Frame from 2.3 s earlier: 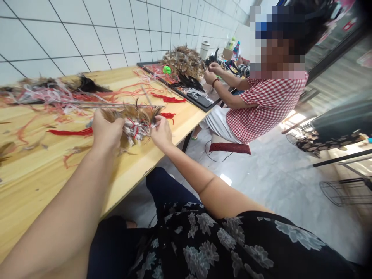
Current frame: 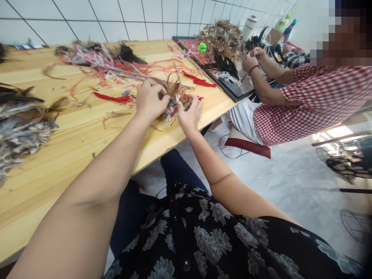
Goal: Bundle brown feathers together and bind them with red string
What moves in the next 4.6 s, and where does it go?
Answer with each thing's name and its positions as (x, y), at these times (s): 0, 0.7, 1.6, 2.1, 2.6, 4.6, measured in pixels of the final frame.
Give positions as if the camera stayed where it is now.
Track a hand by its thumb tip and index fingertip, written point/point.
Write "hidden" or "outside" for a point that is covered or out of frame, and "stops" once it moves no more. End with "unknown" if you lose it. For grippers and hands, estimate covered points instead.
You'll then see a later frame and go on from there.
brown feather bundles tied with red string: (175, 100) (170, 98) (164, 96) (162, 99) stops
left hand: (168, 93)/(167, 97) (165, 90)/(163, 85) (144, 105)/(157, 93) outside (14, 124)/outside (69, 110)/(52, 121)
right hand: (177, 103)/(186, 96) (170, 103)/(182, 96) (170, 103)/(175, 90) (88, 106)/(72, 98) (103, 109)/(97, 106) (48, 97)/(71, 119)

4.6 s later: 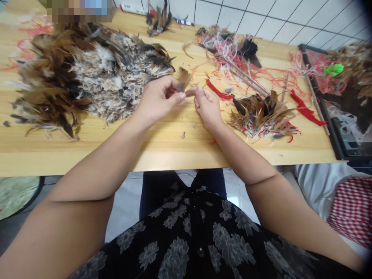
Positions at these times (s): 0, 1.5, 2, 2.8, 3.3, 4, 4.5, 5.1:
small bunch of brown feathers: (183, 80) (171, 75) (176, 79) (179, 86) (176, 84) (171, 74) (168, 73) (187, 79)
left hand: (194, 95)/(177, 96) (186, 88)/(176, 90) (192, 94)/(180, 93) (190, 98)/(179, 97) (192, 97)/(179, 96) (190, 89)/(178, 91) (187, 89)/(176, 90) (193, 93)/(178, 96)
right hand: (187, 77)/(183, 97) (174, 98)/(177, 102) (175, 93)/(180, 104) (171, 99)/(179, 102) (170, 97)/(180, 106) (170, 93)/(183, 102) (174, 94)/(180, 97) (170, 89)/(184, 102)

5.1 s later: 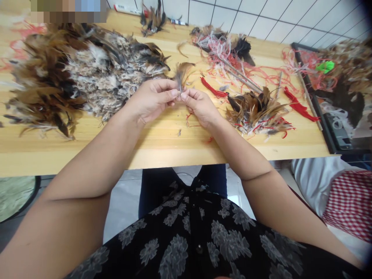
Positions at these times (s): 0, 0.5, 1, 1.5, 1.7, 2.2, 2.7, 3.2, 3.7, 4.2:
small bunch of brown feathers: (181, 77) (179, 82) (189, 70) (186, 74) (187, 73) (184, 77) (187, 74) stops
left hand: (188, 91)/(173, 94) (187, 92)/(173, 95) (167, 81)/(164, 83) (158, 78)/(156, 81) (168, 59)/(153, 70) (190, 76)/(174, 81) (189, 75)/(174, 81) (192, 88)/(182, 92) (187, 83)/(182, 90) (190, 94)/(180, 91)
right hand: (165, 86)/(180, 100) (165, 92)/(176, 101) (180, 79)/(185, 92) (176, 80)/(179, 93) (176, 81)/(179, 91) (170, 84)/(179, 95) (172, 79)/(187, 95) (177, 79)/(188, 95) (176, 85)/(186, 96) (175, 84)/(184, 96)

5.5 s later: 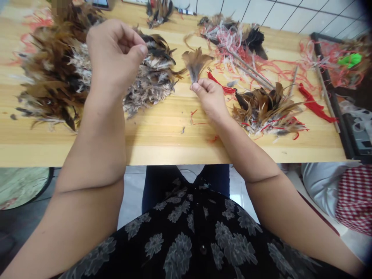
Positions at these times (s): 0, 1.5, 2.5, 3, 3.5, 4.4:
small bunch of brown feathers: (195, 66) (194, 70) (202, 64) (201, 57) (200, 49) (178, 68)
left hand: (141, 52)/(149, 50) (187, 87)/(182, 90) (177, 68)/(171, 66) (164, 88)/(176, 86) (152, 87)/(152, 91) (184, 78)/(166, 82)
right hand: (187, 81)/(190, 92) (189, 87)/(194, 93) (195, 81)/(201, 87) unknown

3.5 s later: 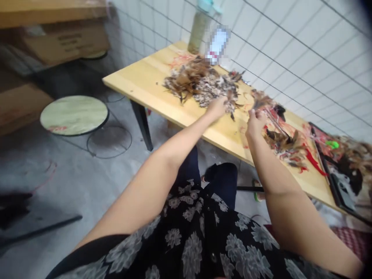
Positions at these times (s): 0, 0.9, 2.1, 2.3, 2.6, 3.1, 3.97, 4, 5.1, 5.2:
small bunch of brown feathers: (260, 102) (242, 104) (246, 105) (244, 105) (242, 105) (244, 107) (250, 106) stops
left hand: (223, 106)/(226, 108) (243, 110)/(231, 108) (237, 108)/(230, 104) (243, 102)/(230, 101) (243, 107)/(230, 105) (243, 111)/(230, 109) (230, 111)/(228, 111) (229, 111)/(228, 112) (243, 110)/(239, 112) (243, 109)/(239, 110)
right hand: (252, 110)/(251, 115) (236, 107)/(235, 117) (239, 106)/(236, 116) (237, 106)/(236, 117) (235, 106)/(234, 117) (231, 108)/(235, 117) (241, 103)/(239, 113) stops

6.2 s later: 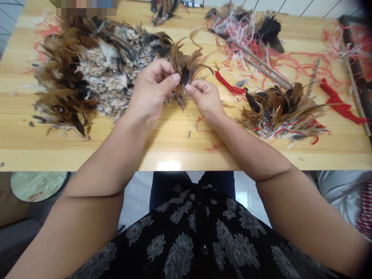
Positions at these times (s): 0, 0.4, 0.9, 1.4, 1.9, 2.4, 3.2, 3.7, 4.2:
small bunch of brown feathers: (187, 67) (188, 69) (197, 65) (193, 67) (192, 71) (186, 73) (187, 70) (179, 70) (177, 71)
left hand: (189, 67)/(180, 78) (194, 70)/(186, 79) (190, 85)/(183, 83) (191, 92)/(184, 92) (191, 78)/(181, 79) (188, 78)/(183, 76) (202, 80)/(184, 92) (197, 90)/(180, 93) (195, 86)/(178, 89)
right hand: (174, 78)/(188, 94) (173, 81)/(189, 94) (184, 69)/(193, 89) (178, 70)/(190, 90) (183, 84)/(192, 94) (173, 85)/(188, 98) (171, 88)/(186, 96) (165, 88)/(183, 100) unknown

